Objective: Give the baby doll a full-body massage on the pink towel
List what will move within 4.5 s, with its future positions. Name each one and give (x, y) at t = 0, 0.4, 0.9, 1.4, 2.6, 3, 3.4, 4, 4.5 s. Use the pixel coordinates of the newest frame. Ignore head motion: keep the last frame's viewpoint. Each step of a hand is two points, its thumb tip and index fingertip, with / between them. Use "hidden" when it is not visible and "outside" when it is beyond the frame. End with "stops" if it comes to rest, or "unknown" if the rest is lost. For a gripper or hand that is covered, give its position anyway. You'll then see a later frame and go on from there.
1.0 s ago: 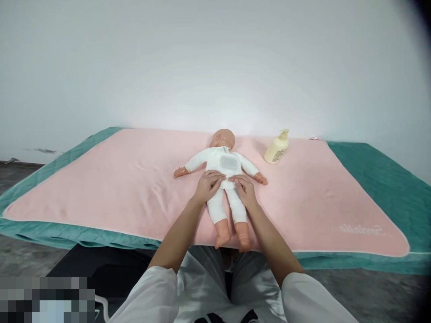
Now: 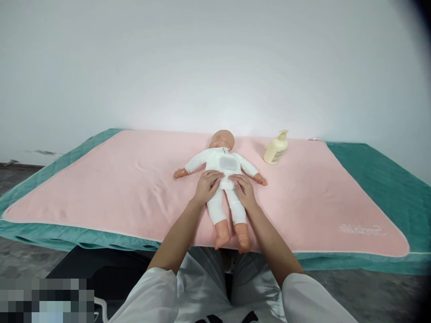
left hand: (220, 179)/(225, 177) (220, 178)/(225, 177) (218, 177)/(223, 173) (224, 168)/(222, 175) (224, 160)/(222, 167) (223, 158)/(224, 160) (222, 159)/(223, 162) (222, 158)/(224, 160) (221, 158)/(224, 158)
right hand: (235, 182)/(229, 179) (235, 181)/(228, 179) (233, 179)/(227, 175) (231, 170)/(227, 175) (229, 164)/(226, 166) (230, 158)/(224, 160) (230, 157)/(224, 161) (230, 159)/(225, 159) (230, 158)/(224, 157)

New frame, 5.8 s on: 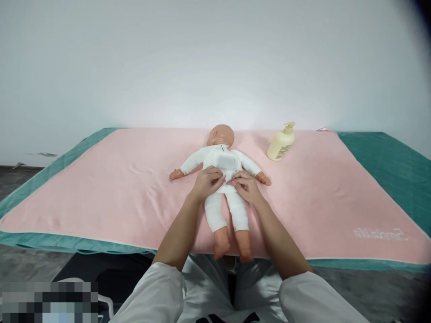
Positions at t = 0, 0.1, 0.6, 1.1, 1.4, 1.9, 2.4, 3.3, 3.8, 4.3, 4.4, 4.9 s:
left hand: (225, 177)/(225, 183) (226, 177)/(225, 184) (224, 175)/(225, 178) (225, 175)/(227, 177) (225, 174)/(227, 177) (224, 172)/(227, 173) (224, 173)/(227, 175) (223, 169)/(226, 168) (226, 160)/(224, 167) (220, 159)/(223, 160) stops
right hand: (233, 183)/(226, 185) (232, 183)/(226, 186) (232, 181)/(227, 181) (235, 175)/(230, 178) (235, 175)/(231, 178) (234, 175)/(228, 174) (234, 173)/(230, 175) (234, 169)/(227, 168) (233, 158)/(229, 165) (230, 157)/(225, 159) stops

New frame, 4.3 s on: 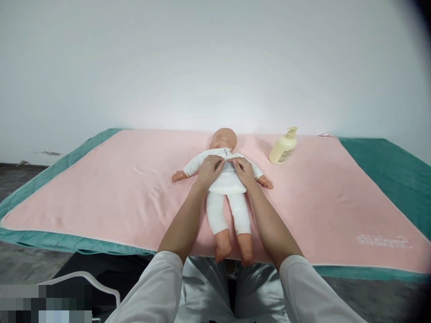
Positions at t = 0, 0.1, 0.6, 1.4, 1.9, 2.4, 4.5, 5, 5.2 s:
baby doll in white outfit: (226, 179) (226, 179) (226, 179) (226, 179) (226, 178) (226, 178) (261, 227) (317, 293) (328, 307)
left hand: (223, 162)/(226, 163) (224, 162)/(226, 163) (224, 162)/(227, 162) (225, 162)/(228, 160) (224, 162)/(225, 153) (224, 162)/(226, 155) (290, 249)/(286, 211) (271, 315)/(288, 300) (227, 239)/(238, 234)
right hand: (233, 160)/(227, 162) (233, 160)/(227, 162) (232, 162)/(226, 161) (231, 162)/(226, 159) (230, 163)/(227, 153) (230, 162)/(227, 153) unknown

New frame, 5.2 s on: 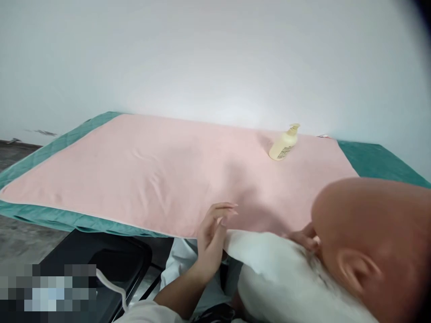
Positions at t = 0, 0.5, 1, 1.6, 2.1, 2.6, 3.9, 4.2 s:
baby doll in white outfit: (313, 278) (278, 303) (274, 306) (272, 304) (272, 306) (271, 308) (271, 305) (270, 303)
left hand: (226, 221)/(237, 217) (252, 273)/(281, 264) outside/(291, 304) outside/(299, 299) outside/(300, 299) outside/(298, 301) outside/(290, 292) outside/(291, 288)

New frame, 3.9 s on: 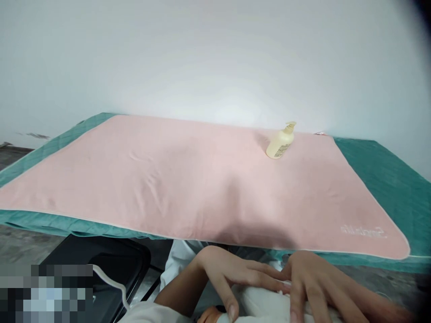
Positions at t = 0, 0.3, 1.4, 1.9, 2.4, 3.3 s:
left hand: outside/(288, 290) outside/(289, 287) outside/(290, 298) (239, 321)/(291, 300) outside/(292, 297) outside/(290, 293)

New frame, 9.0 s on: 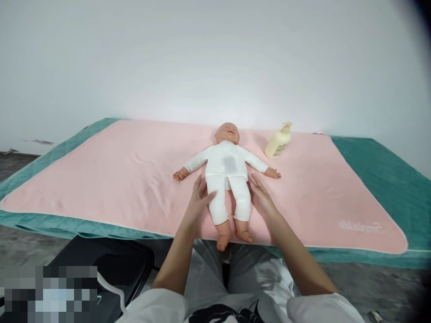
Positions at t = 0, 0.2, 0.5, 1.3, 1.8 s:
left hand: (215, 191)/(201, 173) (228, 210)/(207, 181) (232, 214)/(215, 183) (219, 192)/(212, 170) (219, 128)/(215, 124)
right hand: (250, 183)/(250, 171) (247, 193)/(251, 178) (239, 207)/(248, 186) (246, 187)/(252, 172) (242, 130)/(242, 128)

